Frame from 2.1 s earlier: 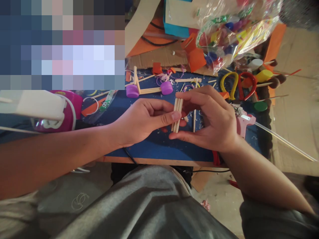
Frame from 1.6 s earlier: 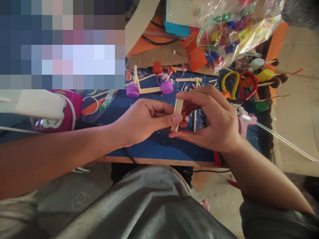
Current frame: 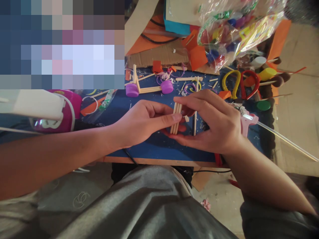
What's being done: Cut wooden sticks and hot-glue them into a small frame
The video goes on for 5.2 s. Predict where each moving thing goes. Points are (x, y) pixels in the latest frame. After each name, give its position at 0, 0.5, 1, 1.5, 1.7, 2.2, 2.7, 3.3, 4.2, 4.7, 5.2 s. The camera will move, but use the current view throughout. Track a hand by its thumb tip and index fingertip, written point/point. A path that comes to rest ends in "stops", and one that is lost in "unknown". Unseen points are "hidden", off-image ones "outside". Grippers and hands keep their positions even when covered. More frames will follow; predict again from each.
left hand: (197, 121)/(179, 128) (198, 128)/(174, 124) (196, 129)/(175, 124) (196, 121)/(175, 121) (197, 122)/(174, 122) (198, 132)/(182, 123) (191, 131)/(182, 131) (189, 138)/(178, 126) (193, 139)/(179, 124) (195, 136)/(181, 120) (195, 136)/(180, 121)
right hand: (170, 132)/(170, 100) (169, 129)/(171, 97) (169, 132)/(170, 96) (167, 137)/(168, 102) (166, 139)/(168, 102) (169, 133)/(170, 101) (169, 134)/(172, 101) (171, 131)/(174, 99) (170, 136)/(170, 103) (168, 138)/(169, 101) (169, 140)/(168, 101)

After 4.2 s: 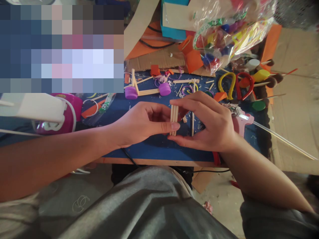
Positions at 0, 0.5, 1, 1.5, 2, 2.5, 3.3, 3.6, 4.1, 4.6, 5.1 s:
short wooden stick: (171, 119) (171, 120) (171, 120) (171, 120) (174, 119) (177, 114) (177, 120) (175, 118) (171, 120) (171, 128) (180, 122)
pair of short wooden sticks: (175, 120) (174, 120) (174, 121) (175, 121) (178, 119) (180, 115) (181, 120) (179, 118) (174, 120) (175, 129) (183, 124)
left hand: (190, 138)/(176, 125) (190, 136)/(178, 121) (191, 136)/(177, 122) (189, 137)/(177, 123) (187, 142)/(177, 117) (186, 139)/(173, 82) (188, 148)/(182, 86) (188, 143)/(184, 89) (188, 123)/(176, 94) (187, 128)/(179, 99) (183, 158)/(187, 86)
right hand: (168, 136)/(167, 104) (166, 139)/(165, 103) (167, 140)/(165, 103) (167, 136)/(166, 105) (170, 137)/(170, 103) (172, 137)/(171, 97) (172, 147)/(171, 102) (171, 143)/(170, 102) (165, 147)/(165, 101) (180, 120)/(165, 119) (185, 114)/(175, 114)

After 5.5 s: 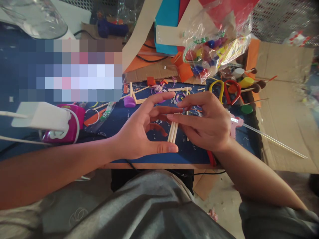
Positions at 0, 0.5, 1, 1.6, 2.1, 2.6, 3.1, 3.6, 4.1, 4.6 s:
left hand: (180, 153)/(179, 97) (179, 150)/(174, 102) (177, 146)/(172, 101) (173, 150)/(177, 105) (177, 151)/(178, 107) (179, 152)/(179, 108) (178, 154)/(180, 109) (177, 152)/(180, 109) stops
right hand: (178, 118)/(168, 120) (172, 132)/(169, 132) (174, 130)/(168, 130) (174, 135)/(167, 131) (175, 134)/(167, 135) (178, 129)/(170, 132) (178, 137)/(169, 134) (178, 134)/(172, 131) (179, 131)/(173, 132) (176, 131)/(173, 133)

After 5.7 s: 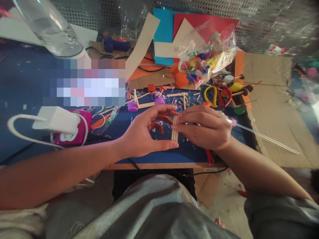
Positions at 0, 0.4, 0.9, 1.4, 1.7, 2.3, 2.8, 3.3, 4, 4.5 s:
right hand: (178, 128)/(174, 131) (178, 135)/(171, 134) (178, 139)/(172, 140) (178, 141)/(173, 140) (177, 137)/(173, 136) (180, 132)/(175, 135) (178, 133)/(175, 136) (180, 135)/(175, 136) (178, 119)/(173, 122) (177, 119)/(174, 123)

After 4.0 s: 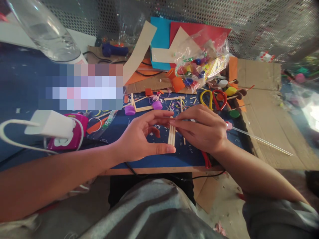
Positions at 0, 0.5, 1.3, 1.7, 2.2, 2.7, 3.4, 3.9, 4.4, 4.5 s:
short wooden stick: (170, 133) (170, 132) (170, 133) (170, 133) (169, 132) (168, 128) (162, 116) (164, 118) (164, 120) (165, 121)
pair of short wooden sticks: (173, 133) (173, 133) (173, 133) (172, 133) (172, 132) (176, 130) (170, 123) stops
pink hot glue gun: (226, 126) (226, 126) (226, 126) (226, 126) (226, 126) (226, 126) (226, 126) (226, 126) (245, 130) (273, 128)
left hand: (175, 155)/(174, 116) (174, 154)/(175, 114) (175, 154)/(175, 114) (175, 153)/(175, 117) (175, 149)/(172, 115) (176, 143)/(169, 111) (172, 133)/(162, 101) (174, 135)/(165, 105) (174, 139)/(165, 106) (175, 139)/(165, 106)
right hand: (175, 123)/(170, 126) (174, 123)/(171, 127) (172, 127)/(168, 129) (169, 137)/(168, 138) (172, 135)/(168, 132) (176, 129)/(173, 131) (172, 123)/(168, 124) (214, 120)/(227, 128) (231, 134)/(233, 131) (244, 131)/(242, 128)

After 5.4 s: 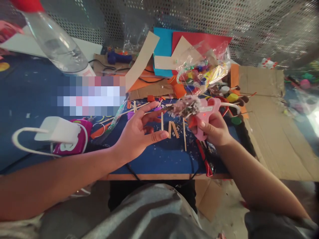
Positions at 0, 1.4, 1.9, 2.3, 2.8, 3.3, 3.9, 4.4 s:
short wooden stick: (162, 121) (163, 123) (164, 127) (163, 127) (164, 128) (163, 125) (166, 128) (165, 128)
pink hot glue gun: (202, 112) (191, 119) (188, 127) (184, 127) (184, 128) (192, 116) (204, 111) (207, 113)
left hand: (172, 136)/(159, 105) (171, 142)/(162, 107) (170, 155)/(162, 107) (172, 154)/(161, 108) (173, 154)/(162, 110) (173, 141)/(160, 113) (173, 143)/(163, 116) (173, 144)/(163, 116)
right hand: (196, 124)/(193, 129) (205, 127)/(198, 132) (205, 141)/(198, 148) (205, 141)/(197, 147) (204, 141)/(195, 147) (197, 123)/(194, 129) (183, 116)/(189, 125) (181, 115)/(184, 116)

